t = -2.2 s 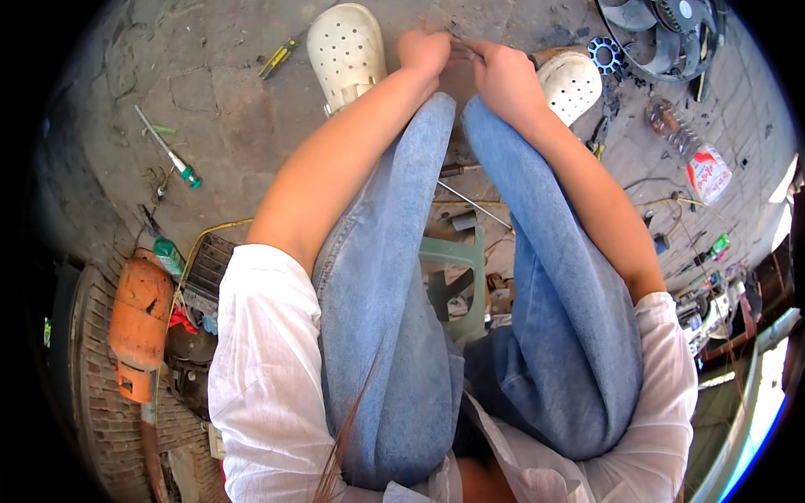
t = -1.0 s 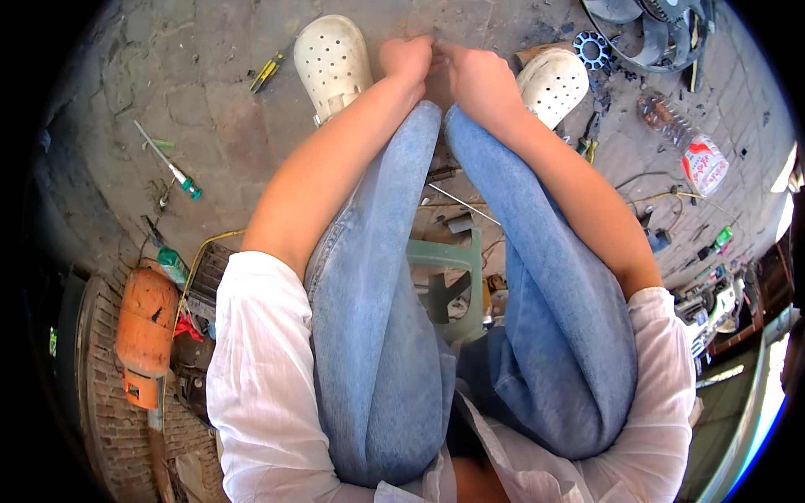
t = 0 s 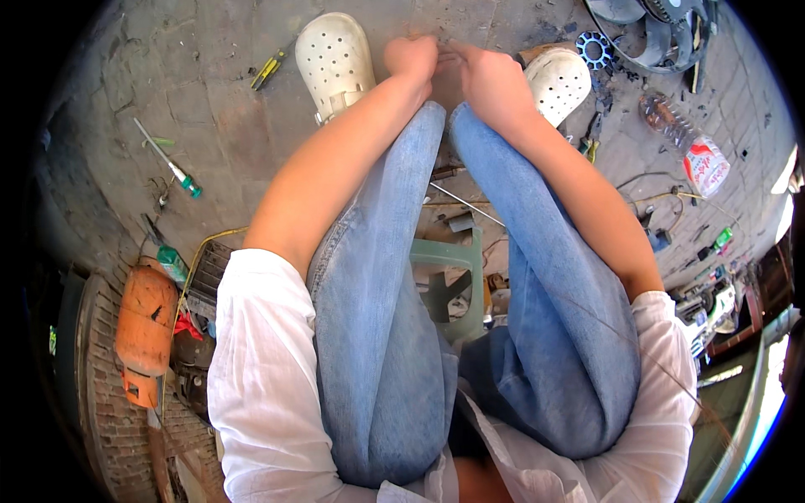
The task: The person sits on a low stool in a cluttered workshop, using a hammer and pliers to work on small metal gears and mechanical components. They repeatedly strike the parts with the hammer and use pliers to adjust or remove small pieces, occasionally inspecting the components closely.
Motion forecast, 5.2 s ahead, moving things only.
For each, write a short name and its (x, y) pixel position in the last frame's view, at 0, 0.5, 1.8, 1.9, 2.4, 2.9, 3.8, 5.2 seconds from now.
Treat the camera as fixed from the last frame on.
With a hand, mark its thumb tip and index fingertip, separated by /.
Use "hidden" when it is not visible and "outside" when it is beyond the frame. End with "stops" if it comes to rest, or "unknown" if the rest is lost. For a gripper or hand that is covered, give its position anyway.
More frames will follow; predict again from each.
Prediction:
small dark metal part with copper winding: hidden hidden hidden hidden hidden (444, 43) (489, 30) (500, 30)
green-handled screwdriver: hidden hidden hidden hidden hidden (455, 49) outside outside
left hand: (437, 39)/(442, 42) (436, 39)/(441, 43) (440, 39)/(444, 41) (439, 41)/(443, 44) (441, 41)/(447, 43) (439, 44)/(446, 46) (473, 38)/(481, 39) (486, 54)/(495, 12)
right hand: (466, 67)/(455, 52) (465, 66)/(457, 52) (467, 65)/(459, 56) (466, 64)/(456, 54) (468, 63)/(457, 49) (466, 58)/(456, 43) (494, 48)/(495, 9) (510, 57)/(509, 7)

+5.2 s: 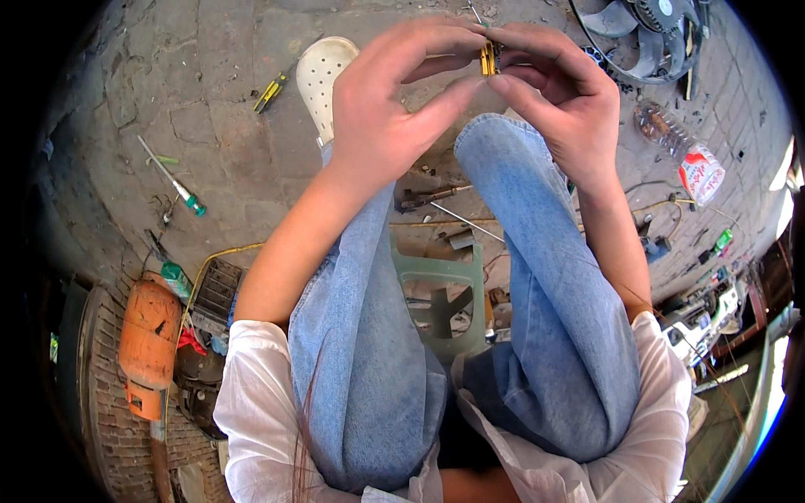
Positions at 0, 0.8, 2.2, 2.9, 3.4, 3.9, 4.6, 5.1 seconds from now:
small dark metal part with copper winding: (489, 58) (484, 63) (482, 71) (465, 64) (444, 80) (426, 66) (420, 71) (422, 75)
green-handled screwdriver: (478, 18) (478, 18) (478, 18) (478, 18) (478, 18) (480, 33) (463, 95) (464, 100)
left hand: (476, 83)/(483, 41) (475, 87)/(471, 51) (470, 81)/(477, 49) (457, 68)/(460, 40) (435, 69)/(440, 64) (419, 67)/(420, 69) (420, 80)/(404, 65) (420, 87)/(410, 58)
right hand: (499, 83)/(497, 32) (503, 80)/(497, 39) (478, 107)/(490, 44) (469, 97)/(475, 44) (445, 77)/(459, 69) (482, 46)/(499, 29) (479, 103)/(463, 79) (478, 109)/(461, 85)

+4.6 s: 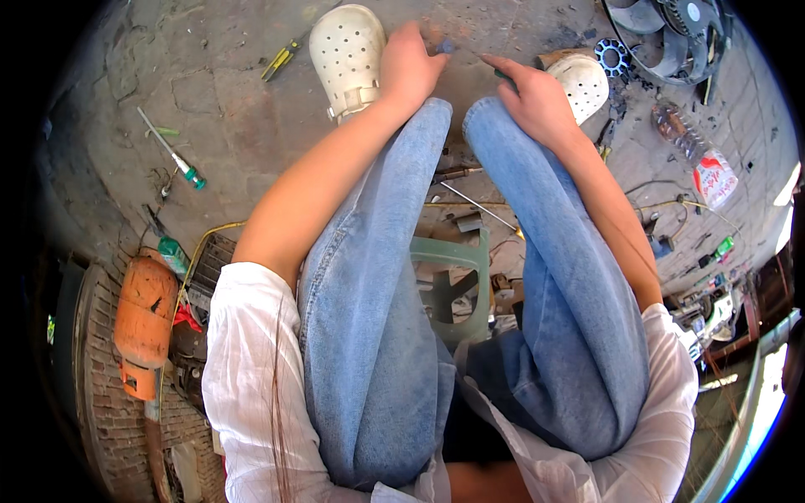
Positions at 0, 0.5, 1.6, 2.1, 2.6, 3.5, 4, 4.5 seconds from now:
green-handled screwdriver: (498, 72) (499, 77) (491, 67) (485, 61) (483, 61) (486, 66) (481, 61) (484, 53)
left hand: (442, 55)/(426, 39) (441, 63)/(433, 33) (450, 49)/(439, 35) stops
right hand: (504, 84)/(488, 58) (502, 90)/(486, 64) (492, 84)/(482, 59) (495, 87)/(484, 59) (496, 86)/(480, 59) (486, 92)/(479, 60) (476, 89)/(475, 60) (473, 69)/(478, 61)

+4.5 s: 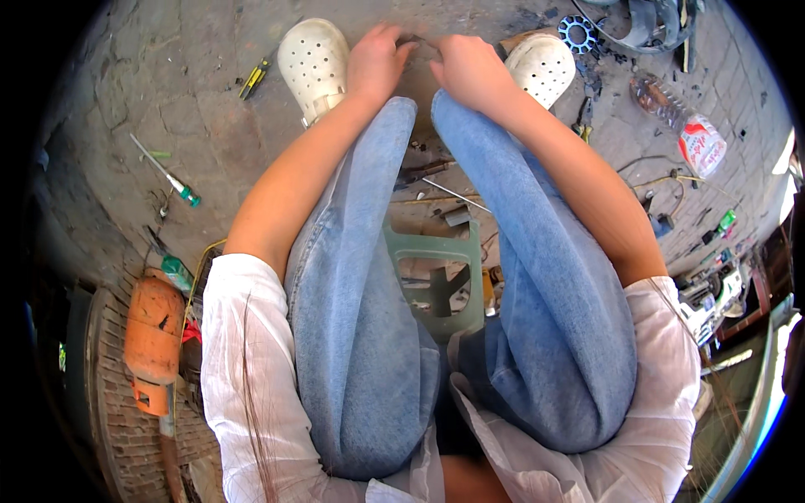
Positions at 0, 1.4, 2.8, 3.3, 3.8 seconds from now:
small dark metal part with copper winding: (406, 38) (437, 37) (444, 37) hidden hidden
green-handled screwdriver: (430, 45) (461, 34) (487, 27) (464, 55) (452, 60)
left hand: (414, 44)/(407, 37) (440, 54)/(435, 26) (427, 46)/(436, 26) (396, 42)/(402, 30) (403, 50)/(414, 37)
right hand: (436, 64)/(441, 55) (445, 42)/(457, 34) (466, 36)/(465, 29) (458, 58)/(463, 44) (449, 67)/(453, 54)

